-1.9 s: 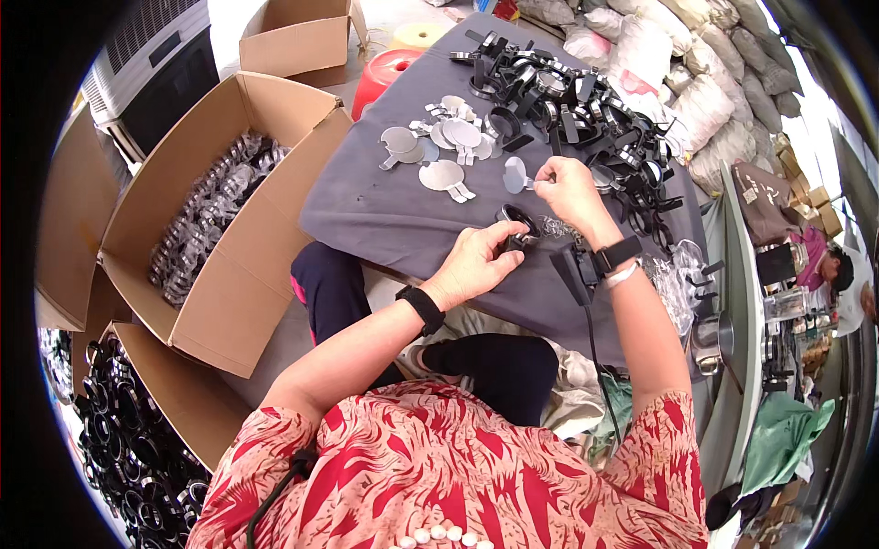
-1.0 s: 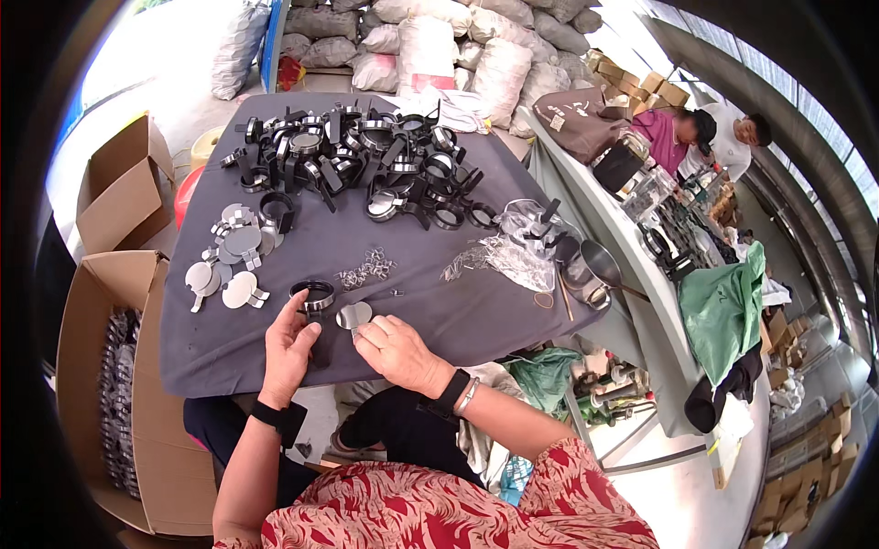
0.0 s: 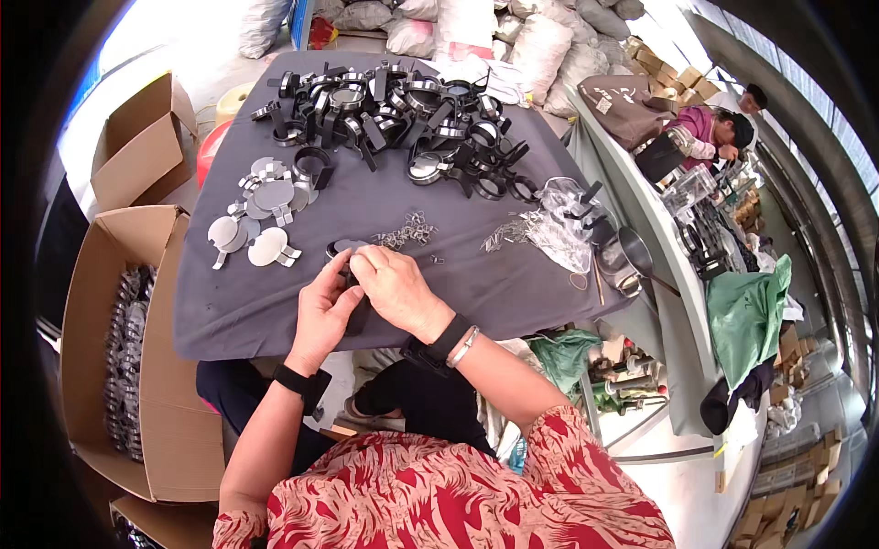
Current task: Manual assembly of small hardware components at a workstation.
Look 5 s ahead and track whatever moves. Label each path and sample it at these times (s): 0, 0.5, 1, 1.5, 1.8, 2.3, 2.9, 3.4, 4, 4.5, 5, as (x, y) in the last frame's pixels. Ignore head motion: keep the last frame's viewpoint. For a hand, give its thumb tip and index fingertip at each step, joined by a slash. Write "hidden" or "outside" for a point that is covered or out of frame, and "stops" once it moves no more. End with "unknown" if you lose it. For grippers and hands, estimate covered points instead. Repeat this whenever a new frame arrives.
small wire spring: hidden hidden hidden hidden hidden (401, 267) hidden hidden (418, 278) (369, 274) (359, 267)
left hand: (358, 292)/(350, 251) (355, 290)/(349, 254) (348, 269)/(352, 256) (340, 272)/(345, 263) (341, 271)/(347, 264) (349, 266)/(355, 258) stops
right hand: (364, 277)/(358, 263) (359, 282)/(358, 272) (361, 268)/(359, 262) (434, 257)/(438, 256) (435, 263)/(435, 259) (404, 260)/(405, 263) (426, 269)/(422, 266) (426, 269)/(422, 264) (424, 271)/(423, 265) (379, 270)/(381, 269) (370, 268)/(372, 266)

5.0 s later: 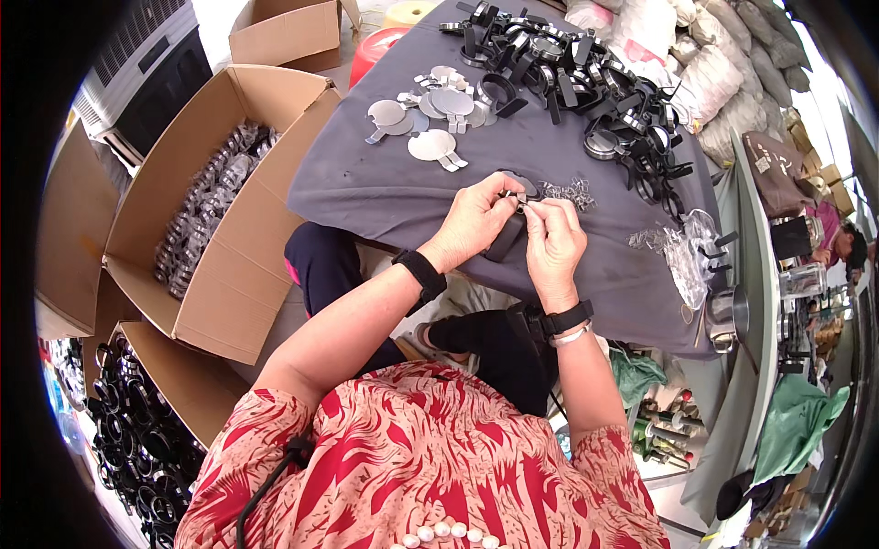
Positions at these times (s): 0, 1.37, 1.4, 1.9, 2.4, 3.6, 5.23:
left hand: (513, 198)/(520, 191) (511, 204)/(517, 195) (511, 204)/(517, 195) (510, 205)/(512, 199) (510, 199)/(513, 194) (510, 199)/(515, 191) (505, 197)/(503, 197)
right hand: (531, 209)/(535, 208) (594, 204)/(597, 200) (593, 204)/(597, 201) (627, 220)/(628, 217) (626, 242)/(630, 242) (528, 207)/(528, 203) (567, 222)/(569, 210)

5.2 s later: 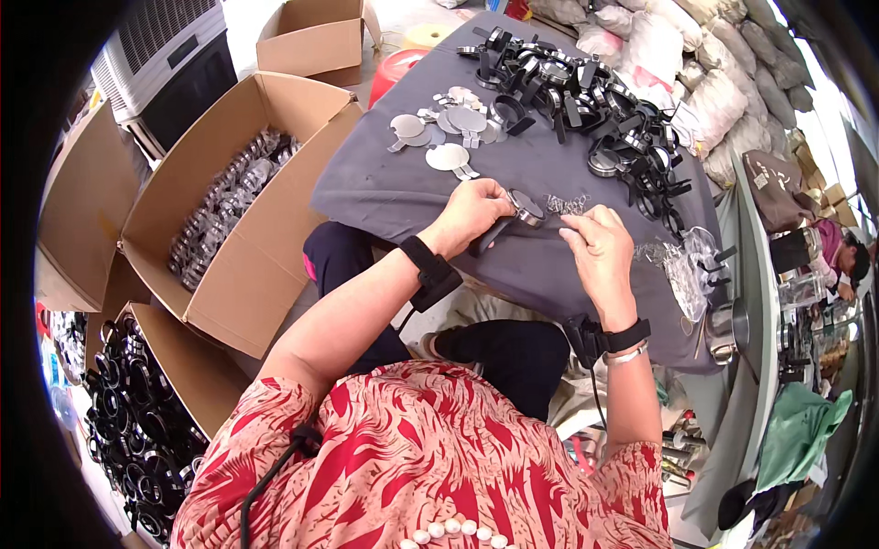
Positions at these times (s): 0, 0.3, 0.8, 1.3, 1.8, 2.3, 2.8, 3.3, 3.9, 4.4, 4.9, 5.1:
black handled ring with steel band: (523, 210) (517, 212) (501, 210) (517, 211) (594, 64) hidden hidden hidden hidden hidden hidden hidden
round steel lid with tab: (526, 205) (532, 225) (509, 209) (521, 204) (596, 61) hidden hidden hidden hidden hidden hidden hidden
black handled ring with steel band: hidden hidden hidden hidden hidden hidden hidden hidden (207, 273) (529, 186) (516, 191) (520, 190)
small dark flat piece: hidden hidden hidden (556, 198) (562, 236) (602, 237) (588, 204) (577, 218) hidden hidden hidden hidden
left hand: (513, 207)/(510, 206) (505, 205)/(504, 203) (496, 221)/(489, 209) (500, 201)/(489, 199) (597, 59)/(578, 64) (121, 290)/(124, 291) (224, 461)/(220, 458) (224, 493)/(218, 491) (202, 238)/(210, 249) (491, 176)/(498, 168) (521, 220)/(527, 191) (526, 218)/(531, 191)
right hand: (569, 228)/(570, 217) (531, 234)/(534, 220) (509, 216)/(514, 206) (552, 201)/(557, 204) (561, 240)/(567, 245) (594, 233)/(596, 232) (580, 200)/(582, 198) (571, 215)/(572, 211) (542, 227)/(535, 211) (522, 249)/(532, 267) (552, 178)/(556, 166) (530, 137)/(532, 118)

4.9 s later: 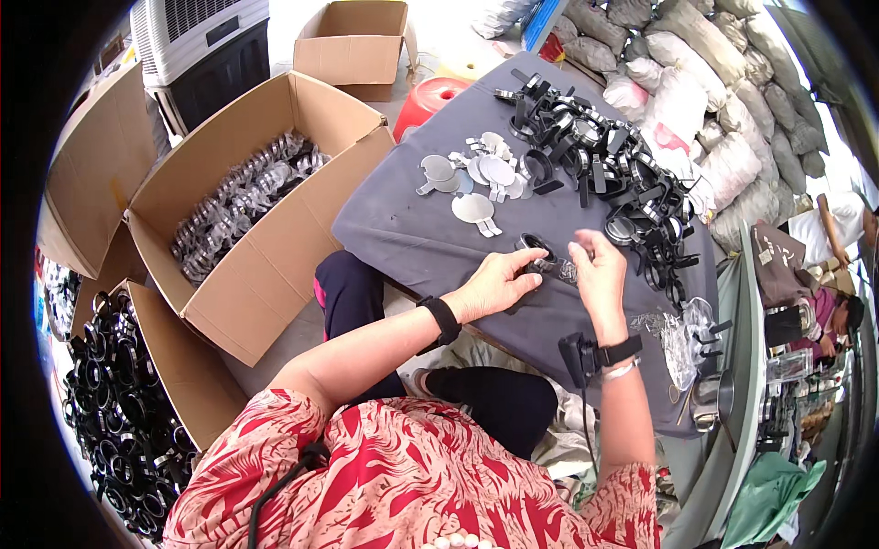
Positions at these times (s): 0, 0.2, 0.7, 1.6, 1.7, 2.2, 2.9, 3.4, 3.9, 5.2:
black ring with handle: (537, 167) (537, 167) (585, 138) hidden hidden hidden hidden hidden hidden hidden
black handled ring with steel band: hidden hidden hidden hidden hidden hidden (645, 119) (535, 146) hidden (530, 158)
left hand: (537, 282)/(546, 254) (542, 281)/(551, 255) (538, 288)/(544, 260) (541, 286)/(547, 259) (543, 286)/(549, 260) (538, 292)/(546, 265) (541, 288)/(549, 261) (542, 288)/(549, 264) (545, 285)/(545, 269) (523, 274)/(522, 259)
right hand: (573, 245)/(577, 233) (556, 199)/(562, 180) (621, 163)/(626, 163) (492, 186)/(512, 174) (501, 189)/(519, 176) (664, 156)/(663, 159) (664, 165)/(662, 161) (549, 183)/(548, 182) (484, 189)/(481, 177) (473, 163)/(469, 170)

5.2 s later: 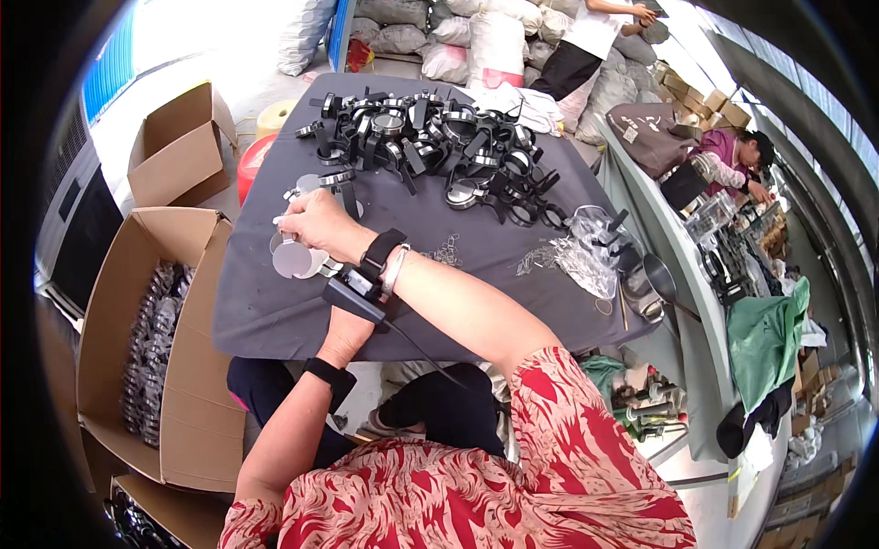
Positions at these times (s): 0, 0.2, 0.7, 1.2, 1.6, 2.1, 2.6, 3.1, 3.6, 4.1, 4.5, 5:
round steel lid with tab: (291, 258) (335, 246) (384, 244) (378, 261) stops
small wire spring: hidden hidden hidden hidden hidden hidden (471, 233) (470, 235) (389, 277) (379, 278) (377, 278) hidden
left hand: (383, 292)/(377, 279) (380, 295)/(370, 260) (392, 293)/(361, 244) (393, 292)/(382, 255) (381, 280)/(384, 266) (381, 278)/(385, 269) (383, 277)/(386, 268) (383, 278)/(385, 268) stops
right hand: (282, 224)/(283, 233) (337, 207)/(337, 213) (402, 247)/(402, 241) (395, 274)/(393, 268) (394, 277)/(389, 272) (465, 235)/(457, 228) (476, 227)/(479, 225) (469, 230)/(470, 229) (399, 275)/(400, 270) (391, 278)/(390, 274) (388, 276)/(388, 273) (519, 261)/(518, 260)

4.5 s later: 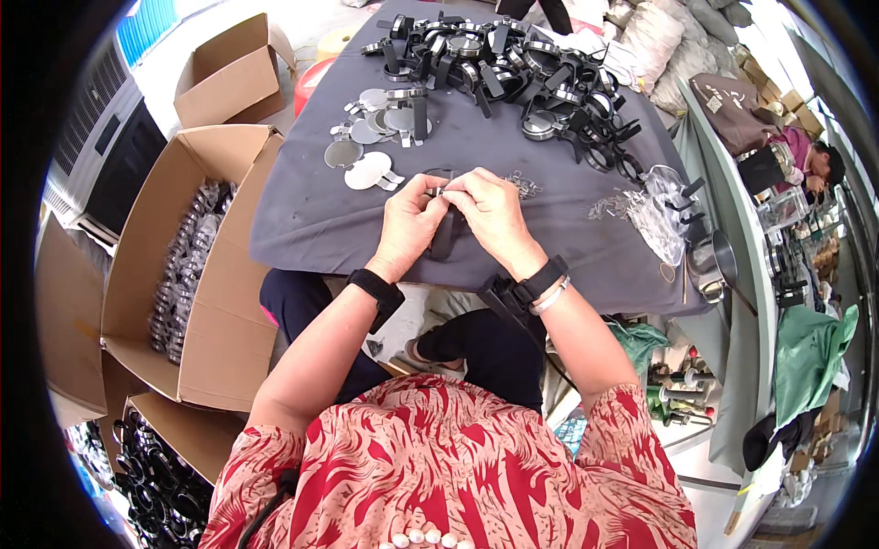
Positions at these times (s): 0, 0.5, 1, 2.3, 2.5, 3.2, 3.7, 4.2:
left hand: (445, 199)/(448, 190) (441, 195)/(444, 191) (445, 196)/(448, 190) (439, 195)/(441, 189) (438, 195)/(441, 188) (428, 197)/(434, 188) (435, 197)/(442, 189) (431, 196)/(428, 183)
right hand: (453, 193)/(454, 190) (591, 205)/(589, 203) (588, 200)/(591, 198) (458, 196)/(456, 200) (461, 192)/(462, 195) (444, 198)/(443, 204) (448, 201)/(470, 197) (490, 200)/(486, 190)

